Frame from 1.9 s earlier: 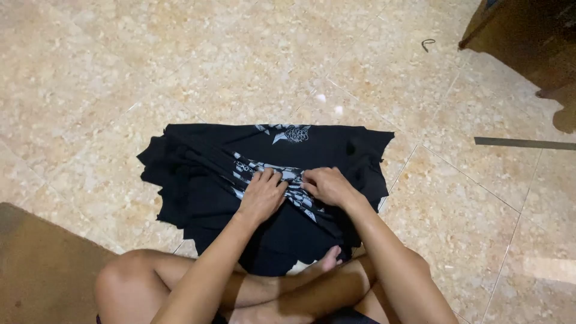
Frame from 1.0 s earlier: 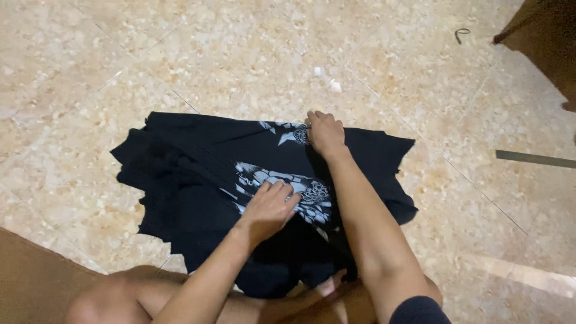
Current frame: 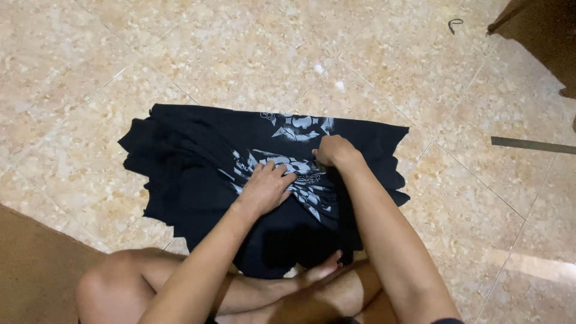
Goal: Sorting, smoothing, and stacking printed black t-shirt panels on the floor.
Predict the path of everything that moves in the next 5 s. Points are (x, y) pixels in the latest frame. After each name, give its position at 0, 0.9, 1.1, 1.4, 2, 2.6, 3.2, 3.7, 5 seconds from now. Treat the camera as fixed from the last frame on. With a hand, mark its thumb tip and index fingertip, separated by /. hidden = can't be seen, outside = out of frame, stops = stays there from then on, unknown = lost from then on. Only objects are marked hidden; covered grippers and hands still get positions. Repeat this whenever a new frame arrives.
folded stack of printed black shirt panels: (265, 183) (267, 182) (270, 186) (268, 185) (267, 184) (266, 194) (276, 185) (268, 178) (181, 141)
left hand: (288, 191)/(294, 177) (285, 197)/(289, 179) (284, 198)/(289, 180) (287, 197)/(288, 179) (288, 198)/(292, 182) (279, 199)/(287, 167) (295, 148)/(294, 130) (264, 174)/(258, 152) outside
right hand: (315, 152)/(322, 154) (316, 173)/(310, 170) (313, 181)/(313, 175) (353, 175)/(358, 162) (312, 127)/(312, 114) (312, 171)/(310, 169) (284, 204)/(294, 203) (266, 147)/(275, 127) outside

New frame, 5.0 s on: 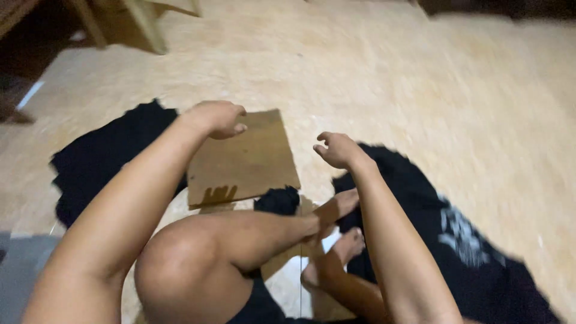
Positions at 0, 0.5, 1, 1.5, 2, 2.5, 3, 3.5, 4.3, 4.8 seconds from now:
flat stack of printed black shirt panels: (108, 162) (108, 162) (108, 162) (108, 162) (108, 162) (132, 168) (137, 169) (176, 174) (170, 165) (164, 169)
square brown board: (243, 157) (243, 157) (243, 157) (236, 150) (277, 120) (284, 107) stops
left hand: (245, 127)/(244, 115) (214, 141)/(211, 130) (188, 152)/(181, 149) (200, 188)/(186, 192) (245, 170)/(244, 165) (183, 197)/(178, 184) (171, 195)/(165, 182) (212, 218)/(212, 203) (175, 172)/(178, 167) (190, 176)/(192, 174)
right hand: (316, 146)/(319, 139) (233, 102)/(239, 97) (228, 125)/(229, 124) (236, 188)/(232, 175) (274, 168)/(275, 154) (250, 161)/(241, 149) (198, 174)/(184, 168) (232, 200)/(225, 187) (220, 149)/(214, 144) (215, 163)/(210, 152)

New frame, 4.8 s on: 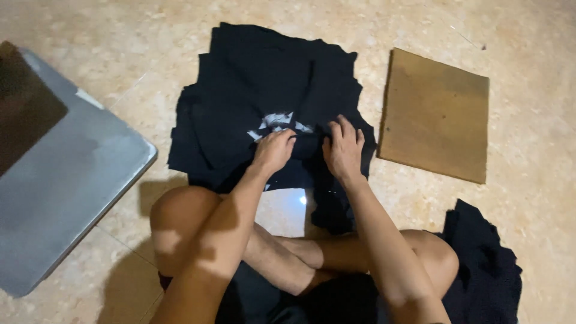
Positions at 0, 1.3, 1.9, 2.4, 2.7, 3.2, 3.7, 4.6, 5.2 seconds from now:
left hand: (294, 139)/(295, 135) (296, 149)/(307, 136) (295, 145)/(302, 136) (303, 143)/(301, 140) (300, 137)/(299, 133) (301, 145)/(305, 141) (302, 143)/(302, 139) (304, 140)/(307, 136) (309, 154)/(307, 151)
right hand: (327, 140)/(330, 125) (312, 161)/(314, 160) (317, 153)/(316, 152) (323, 136)/(320, 135) (314, 180)/(312, 175) (323, 165)/(324, 162) (324, 143)/(325, 143) (314, 188)/(314, 175) (321, 151)/(321, 153)

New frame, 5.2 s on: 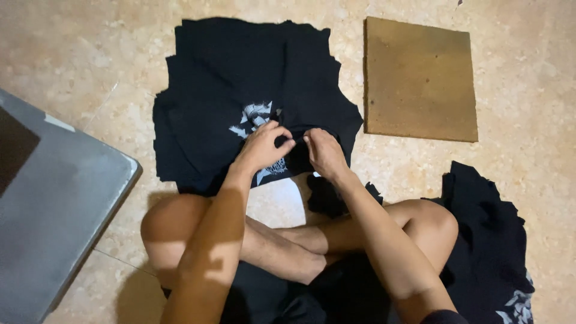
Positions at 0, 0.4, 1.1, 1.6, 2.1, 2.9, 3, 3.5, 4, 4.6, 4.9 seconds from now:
left hand: (292, 142)/(290, 139) (285, 129)/(282, 127) (285, 125)/(281, 125) (280, 131)/(288, 137) (283, 146)/(278, 131) (278, 130)/(275, 129) (279, 130)/(277, 130) (273, 125)/(272, 122) (280, 125)/(274, 121) (273, 117)/(268, 117) (271, 118)/(275, 116)
right hand: (305, 138)/(305, 139) (291, 139)/(301, 124) (291, 165)/(294, 161) (301, 154)/(303, 156) (298, 123)/(301, 129) (310, 128)/(312, 124) (298, 141)/(303, 127) (306, 121)/(306, 116) (304, 103)/(307, 106) (301, 167)/(297, 165) (302, 137)/(302, 136)

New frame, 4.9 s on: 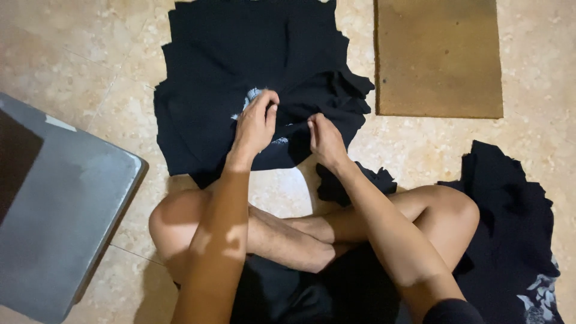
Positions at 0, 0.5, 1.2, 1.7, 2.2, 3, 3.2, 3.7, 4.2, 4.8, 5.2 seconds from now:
flat stack of printed black shirt panels: (258, 88) (260, 84) (258, 83) (257, 82) (262, 85) (271, 101) (279, 103) (266, 88) (221, 52) (213, 52) (213, 56)
black shirt panel with white flower print: hidden hidden hidden hidden hidden hidden hidden (266, 93) (221, 55) (216, 57) (216, 61)
left hand: (274, 105)/(278, 102) (283, 111)/(276, 110) (275, 104)/(270, 101) (276, 104)/(272, 103) (300, 147)/(294, 150) (292, 150)/(290, 152) (285, 129)/(282, 116) (285, 130)/(260, 108) (241, 93)/(214, 70) (252, 118)/(246, 104) (263, 123)/(263, 111)
right hand: (309, 123)/(309, 122) (300, 101)/(299, 102) (299, 152)/(294, 145) (296, 133)/(298, 121) (304, 155)/(303, 162) (346, 152)/(349, 141) (329, 124)/(340, 116) (298, 126)/(303, 108) (254, 89)/(262, 66) (262, 127)/(262, 109) (268, 121)/(268, 112)

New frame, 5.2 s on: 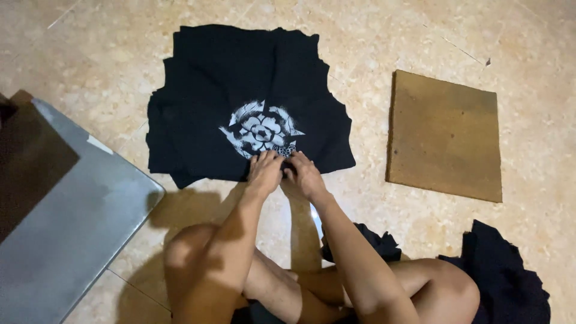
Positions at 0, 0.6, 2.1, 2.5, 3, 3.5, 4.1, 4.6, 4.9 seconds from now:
flat stack of printed black shirt panels: (248, 106) (265, 114) stops
small crumpled black fabric scrap: (367, 245) (367, 245) (367, 245) (337, 246) (450, 300) stops
black shirt panel with white flower print: (249, 111) (256, 117) (455, 248) (463, 262) (452, 219) (443, 201) (475, 226) (384, 223) (374, 228)
left hand: (280, 172)/(282, 160) (283, 148)/(282, 145) (417, 191)/(415, 185) (338, 228)/(345, 215) (480, 194)/(447, 180) (433, 145)/(445, 136) (510, 199)/(515, 197) (366, 189)/(373, 190) (357, 201)/(367, 202)
right hand: (284, 170)/(286, 162) (288, 146)/(289, 144) (493, 231)/(497, 208) (496, 225)/(497, 213) (469, 211)/(488, 193) (452, 227)/(451, 233) (502, 219)/(494, 220) (396, 187)/(405, 184) (384, 178)/(402, 168)

